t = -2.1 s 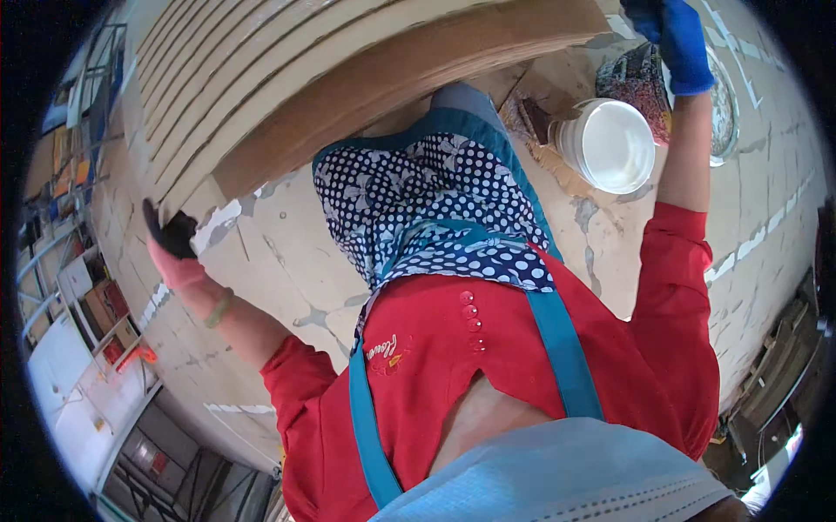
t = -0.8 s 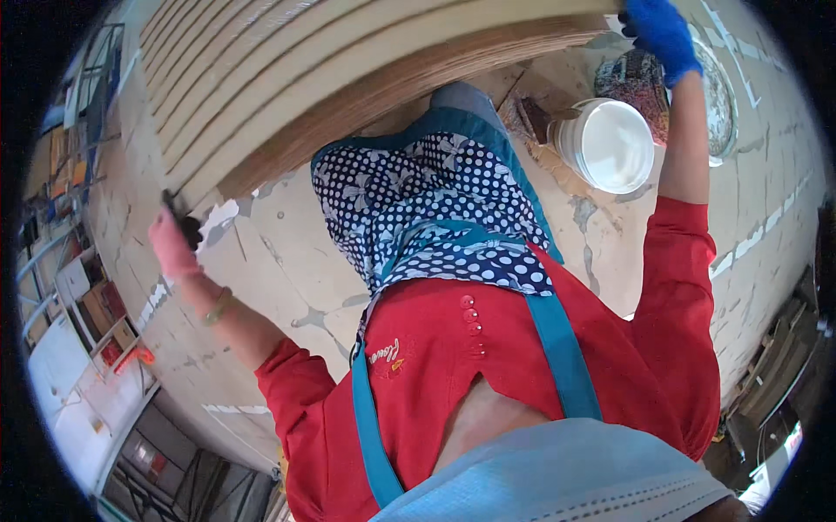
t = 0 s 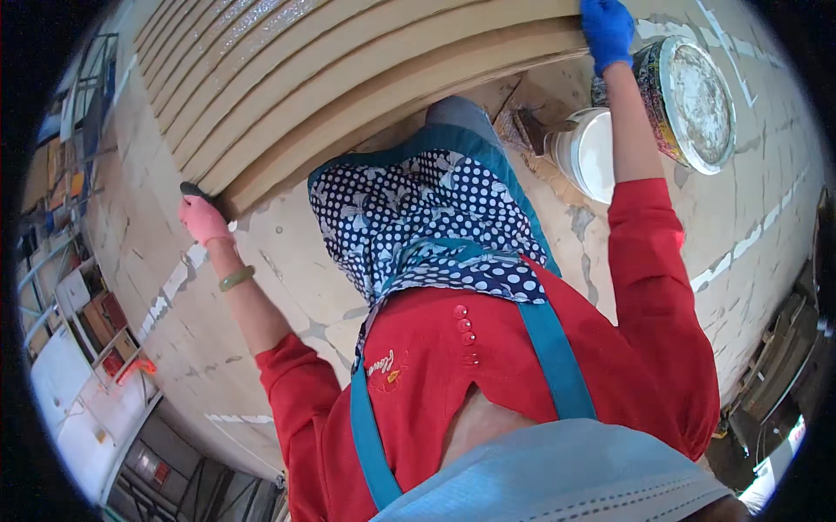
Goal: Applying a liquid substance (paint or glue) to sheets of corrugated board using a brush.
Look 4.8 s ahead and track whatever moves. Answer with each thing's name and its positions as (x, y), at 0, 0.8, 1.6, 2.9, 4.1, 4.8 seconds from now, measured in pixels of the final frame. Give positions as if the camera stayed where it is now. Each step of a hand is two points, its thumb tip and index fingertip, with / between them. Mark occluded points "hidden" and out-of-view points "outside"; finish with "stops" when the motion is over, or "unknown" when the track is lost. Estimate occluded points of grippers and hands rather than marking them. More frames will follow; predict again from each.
fanned stack of corrugated cardboard sheets: (313, 33) (328, 35) (327, 55) (331, 49) (315, 52) (280, 47)
left hand: (187, 190)/(193, 197) (177, 211)/(194, 196) (195, 184)/(204, 187) (202, 181)/(213, 188) (187, 188)/(195, 195) (159, 204)/(179, 202)
right hand: outside/(591, 2) (623, 4)/(608, 9) outside outside outside (635, 2)/outside

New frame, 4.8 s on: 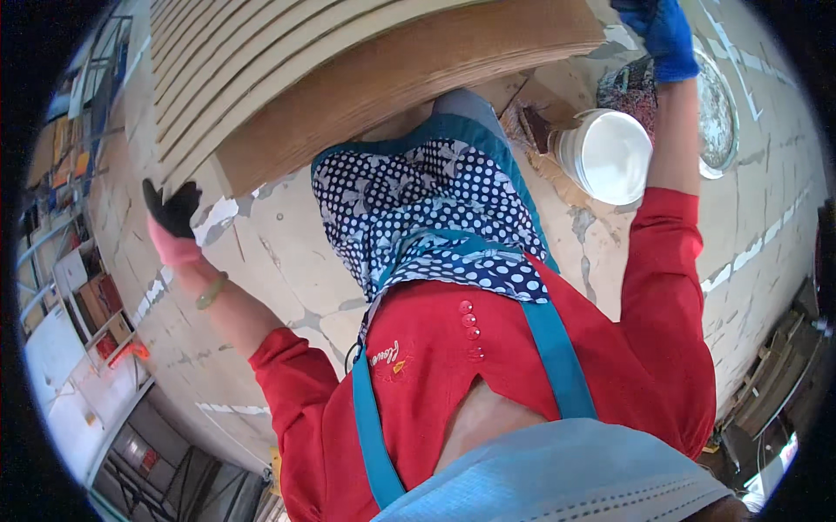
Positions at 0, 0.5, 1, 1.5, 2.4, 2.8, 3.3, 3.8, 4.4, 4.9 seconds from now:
fanned stack of corrugated cardboard sheets: (294, 29) (340, 34) (345, 53) (305, 39) (335, 28) (351, 44) (360, 46) (365, 42) (336, 27) (326, 28)
left hand: (161, 182)/(182, 181) (198, 163)/(204, 168) (205, 178)/(219, 188) (170, 186)/(185, 168) (187, 164)/(193, 170) (211, 154)/(215, 150) (214, 152)/(217, 152) (199, 146)/(208, 141) (209, 145)/(210, 141) (198, 136)/(201, 136)
right hand: (638, 2)/outside (596, 6)/(597, 2) (614, 6)/(608, 14) (595, 1)/(598, 10) outside outside/(602, 3) outside outside outside outside

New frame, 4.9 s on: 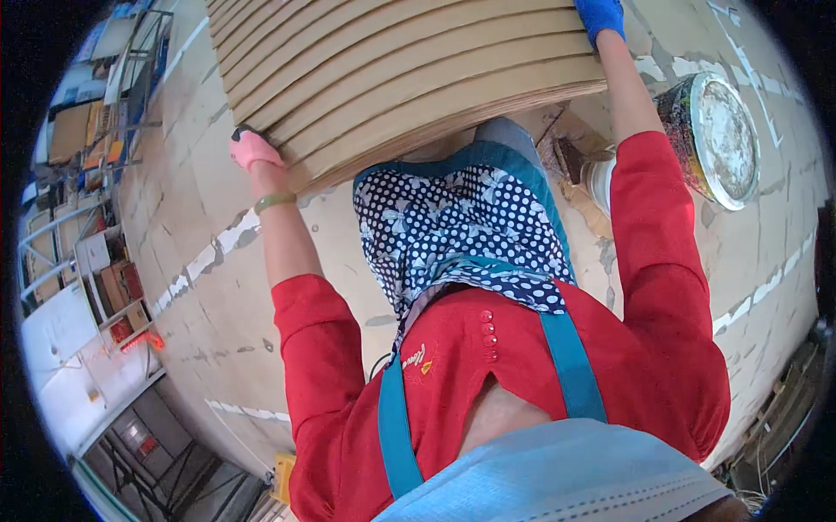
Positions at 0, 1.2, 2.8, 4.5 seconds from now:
fanned stack of corrugated cardboard sheets: (392, 39) (399, 26) (405, 9) (407, 57)
left hand: (253, 123)/(256, 124) (246, 110)/(251, 112) (243, 66)/(250, 70) (259, 163)/(264, 158)

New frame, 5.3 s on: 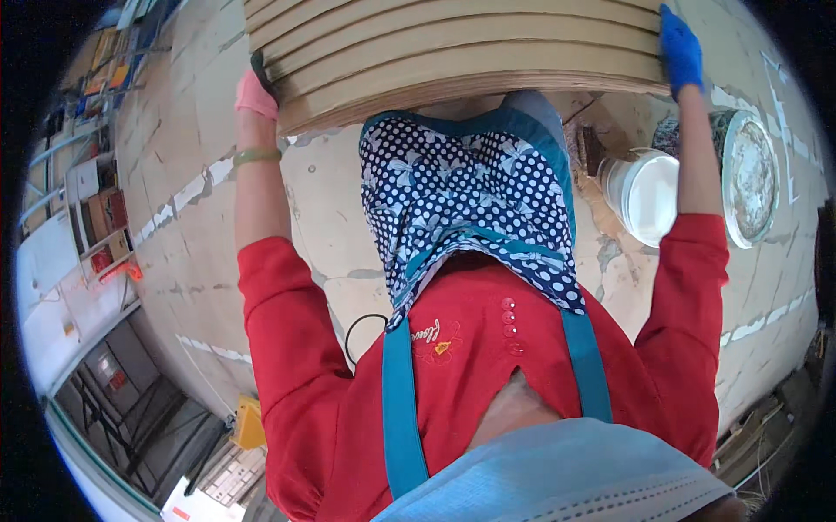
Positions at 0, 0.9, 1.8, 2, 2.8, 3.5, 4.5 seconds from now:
fanned stack of corrugated cardboard sheets: (451, 26) outside outside stops
wide wooden-handled brush: (589, 150) (589, 150) (636, 186) (674, 216) (649, 194) (692, 245) (722, 211)
left hand: (263, 68)/(259, 66) (238, 40)/(246, 48) (243, 37)/(234, 62) (239, 40)/(231, 61) (236, 41)/(226, 66) (248, 35)/(243, 58) outside/(260, 3)
right hand: (666, 18)/(666, 14) (637, 147)/(636, 144) (653, 192)/(643, 187) (686, 218)/(681, 216) (658, 191)/(657, 194) (705, 273)/(701, 253) (697, 204)/(710, 197)

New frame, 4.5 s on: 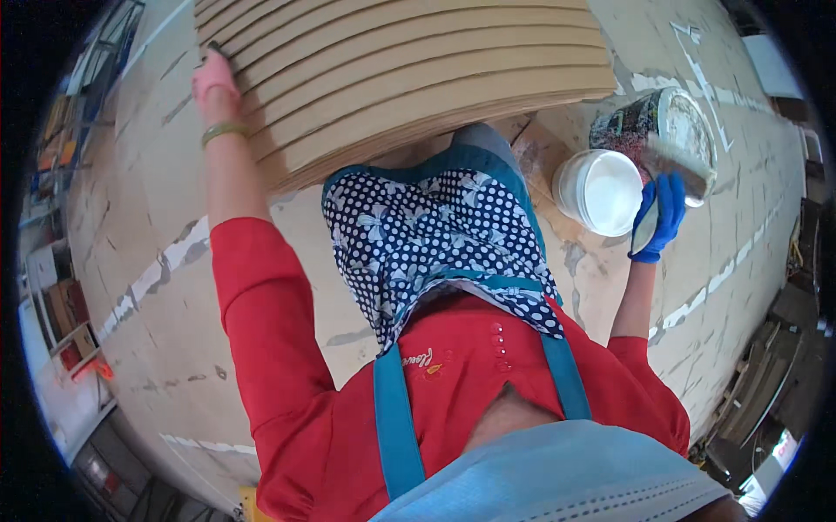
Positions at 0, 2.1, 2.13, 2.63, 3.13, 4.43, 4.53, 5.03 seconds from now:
wide wooden-handled brush: (670, 180) (345, 9) (343, 6) (331, 26) (327, 32) outside outside outside
left hand: (198, 51)/(203, 69) (228, 43)/(214, 72) (228, 43)/(214, 71) (226, 44)/(214, 73) (218, 47)/(206, 72) stops
right hand: (647, 182)/(657, 172) outside outside (316, 13)/(330, 12) (315, 27)/(338, 27) outside outside outside

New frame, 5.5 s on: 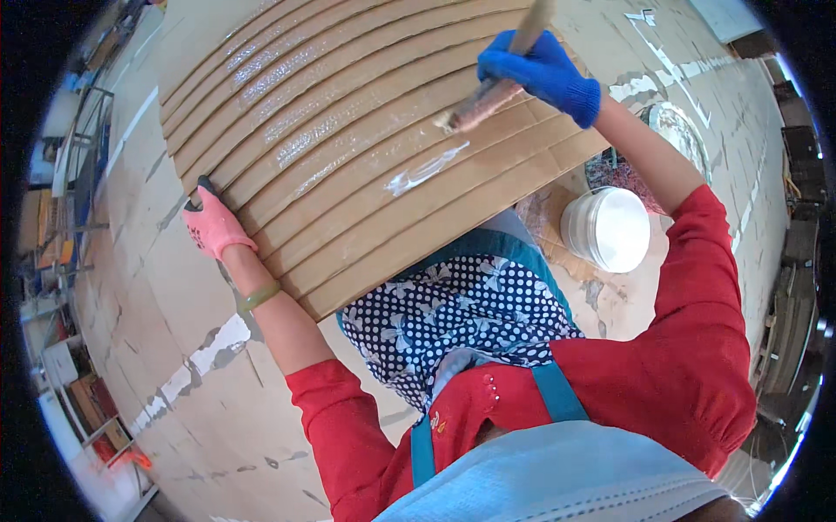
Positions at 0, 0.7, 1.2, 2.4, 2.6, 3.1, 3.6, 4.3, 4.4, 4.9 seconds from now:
wide wooden-handled brush: (496, 85) (432, 173) hidden (465, 68) hidden hidden hidden hidden (256, 78) hidden
left hand: (202, 181)/(193, 203) (204, 173)/(193, 201) (202, 175)/(191, 201) (186, 198)/(184, 220) (199, 177)/(196, 199) (197, 191)/(190, 216) (202, 167)/(195, 194) (204, 170)/(195, 197) (204, 172)/(197, 200) (201, 175)/(192, 203)
right hand: (496, 56)/(492, 63) (426, 178)/(421, 164) outside (458, 23)/(459, 28) outside outside outside (238, 32)/(253, 25) (257, 57)/(266, 53) outside

